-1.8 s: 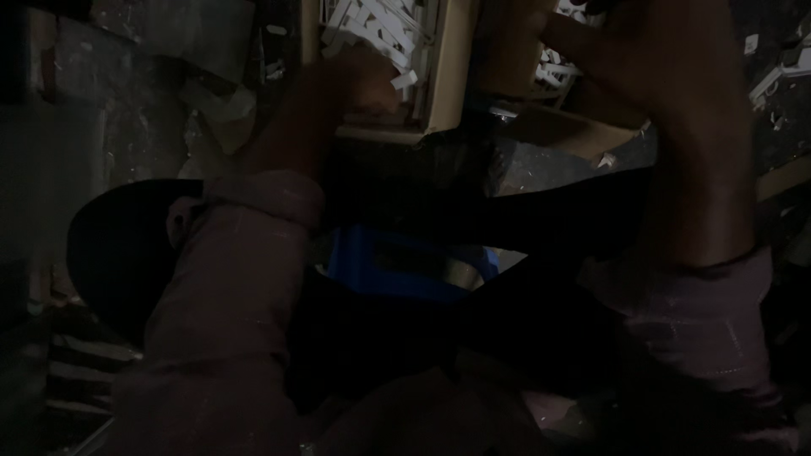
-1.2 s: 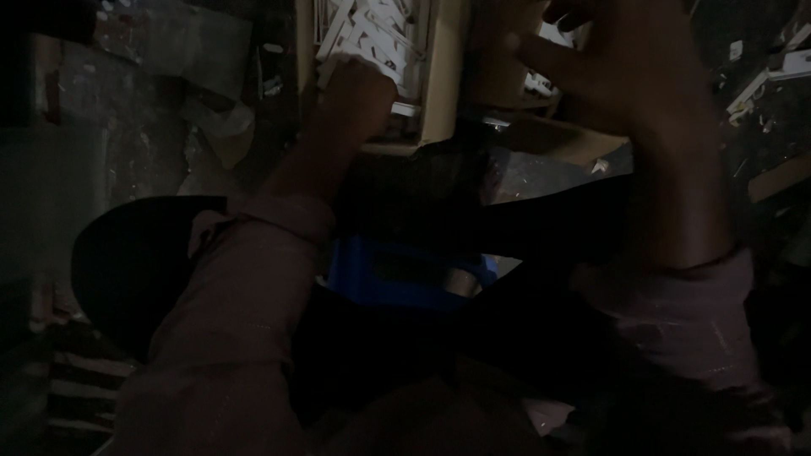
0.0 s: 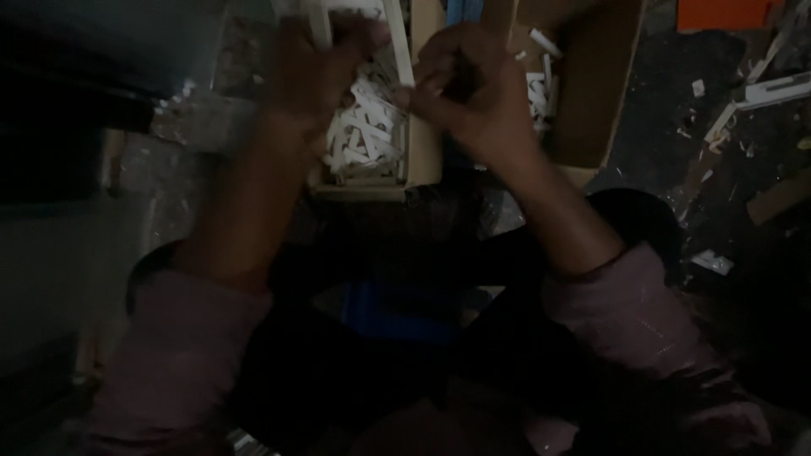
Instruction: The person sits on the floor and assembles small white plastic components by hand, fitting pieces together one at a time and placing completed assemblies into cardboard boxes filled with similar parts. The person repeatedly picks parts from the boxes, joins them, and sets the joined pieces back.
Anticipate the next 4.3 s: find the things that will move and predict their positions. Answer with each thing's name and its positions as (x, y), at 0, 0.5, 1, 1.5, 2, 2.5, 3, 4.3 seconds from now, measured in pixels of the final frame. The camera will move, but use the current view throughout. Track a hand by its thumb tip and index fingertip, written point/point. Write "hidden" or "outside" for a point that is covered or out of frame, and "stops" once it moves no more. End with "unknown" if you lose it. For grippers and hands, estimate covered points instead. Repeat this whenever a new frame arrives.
white plastic channel strip: (319, 23) (345, 44) (367, 15) (392, 19) (398, 27) (402, 33) (422, 43) (463, 34)
white plastic strip with pegs: (399, 43) (413, 60) (432, 33) (432, 57) (424, 66) (425, 66) (429, 71) (465, 40)
left hand: (377, 37)/(367, 42) (396, 53)/(398, 55) (379, 42)/(388, 34) (390, 54)/(391, 10) (399, 62)/(392, 9) (404, 69)/(394, 15) (411, 80)/(415, 25) (423, 79)/(427, 43)
right hand: (410, 90)/(428, 72) (402, 115)/(424, 76) (455, 64)/(447, 28) (439, 68)/(429, 66) (431, 79)/(429, 73) (432, 77)/(429, 73) (432, 76)/(433, 75) (475, 43)/outside

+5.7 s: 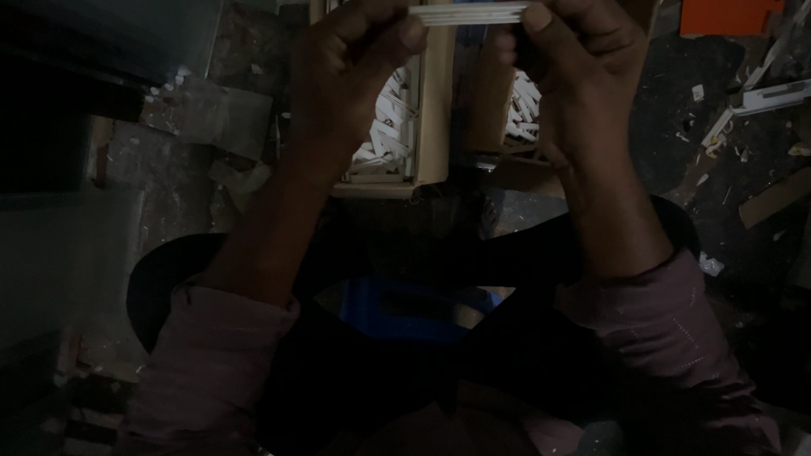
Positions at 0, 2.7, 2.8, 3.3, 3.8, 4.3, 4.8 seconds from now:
white plastic channel strip: hidden hidden hidden hidden hidden (401, 46) (429, 25)
white plastic strip with pegs: hidden hidden hidden hidden hidden (410, 44) (484, 19)
right hand: (544, 17)/(529, 12) (548, 61)/(560, 39) (511, 82)/(524, 62) (435, 186)/(431, 152) (434, 181)/(420, 149) (435, 89)/(442, 89) (476, 40)/(468, 48)

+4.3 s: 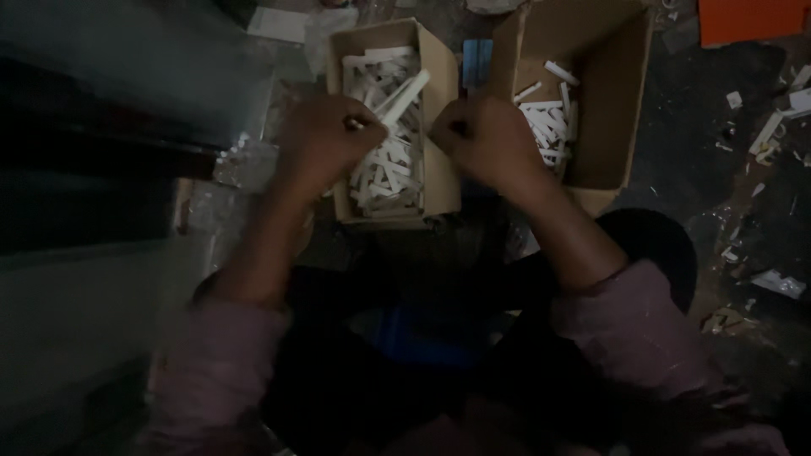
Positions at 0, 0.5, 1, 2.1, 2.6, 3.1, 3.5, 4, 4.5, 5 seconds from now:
white plastic channel strip: (400, 99) (414, 81) (417, 83) (423, 85) (433, 90) (442, 89) (441, 90) (448, 87) stops
white plastic strip with pegs: (408, 96) (460, 70) (441, 96) (444, 93) (447, 96) (451, 92) (448, 93) (454, 92) stops
left hand: (384, 132)/(372, 129) (408, 140)/(409, 115) (411, 134)/(394, 90) (415, 136)/(404, 104) (428, 147)/(416, 106) (430, 153)/(423, 110) (439, 150)/(423, 105) (424, 140)/(424, 105) (428, 137)/(429, 104) (422, 135)/(427, 100)
right hand: (430, 131)/(439, 130) (455, 88)/(450, 95) (444, 110)/(444, 105) (446, 108)/(445, 103) (448, 109)/(448, 106) (450, 107)/(451, 106) (447, 109)/(451, 113) (495, 64)/(481, 43) (499, 65)/(487, 49) (503, 66)/(493, 58)

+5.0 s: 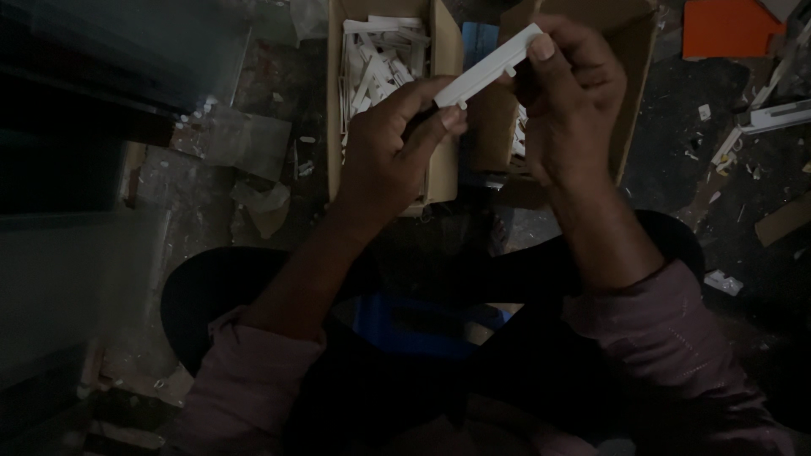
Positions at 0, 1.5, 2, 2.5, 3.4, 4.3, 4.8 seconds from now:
white plastic channel strip: (488, 65) (450, 71) (431, 87) (436, 82) (442, 98) (451, 112) (451, 107)
white plastic strip with pegs: (492, 70) (454, 68) (436, 87) (445, 84) (450, 99) (456, 111) (460, 106)
left hand: (447, 115)/(455, 78) (412, 85)/(405, 33) (425, 89)/(411, 46) (437, 100)/(425, 64) (443, 113)/(431, 71) (441, 102)/(437, 70) (442, 100)/(434, 66)
right hand: (545, 49)/(534, 39) (472, 102)/(486, 78) (448, 122)/(464, 113) (448, 116)/(454, 107) (453, 123)/(460, 117) (459, 120)/(462, 101) (462, 111)/(465, 98)

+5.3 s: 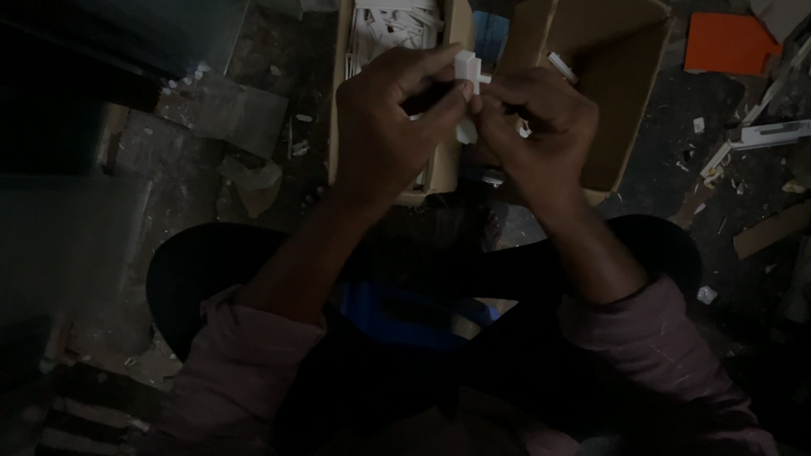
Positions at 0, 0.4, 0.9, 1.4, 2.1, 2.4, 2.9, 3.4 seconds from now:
white plastic channel strip: (465, 92) (465, 97) (466, 105) (469, 104) (458, 73) (442, 52) (444, 51) (454, 57)
white plastic strip with pegs: (474, 91) (475, 97) (473, 105) (475, 104) (463, 73) (446, 52) (448, 50) (456, 54)
left hand: (464, 91)/(454, 48) (460, 89)/(454, 50) (466, 96)/(462, 59) (465, 89)/(467, 61) (441, 69)/(447, 42) (422, 55)/(431, 27) (416, 50)/(410, 8) (401, 38)/(420, 21)
right hand: (479, 100)/(481, 88) (478, 100)/(481, 92) (476, 105)/(484, 106) (475, 108)/(482, 101) (507, 90)/(482, 65) (478, 101)/(461, 75) (486, 93)/(472, 73) (503, 82)/(487, 73)

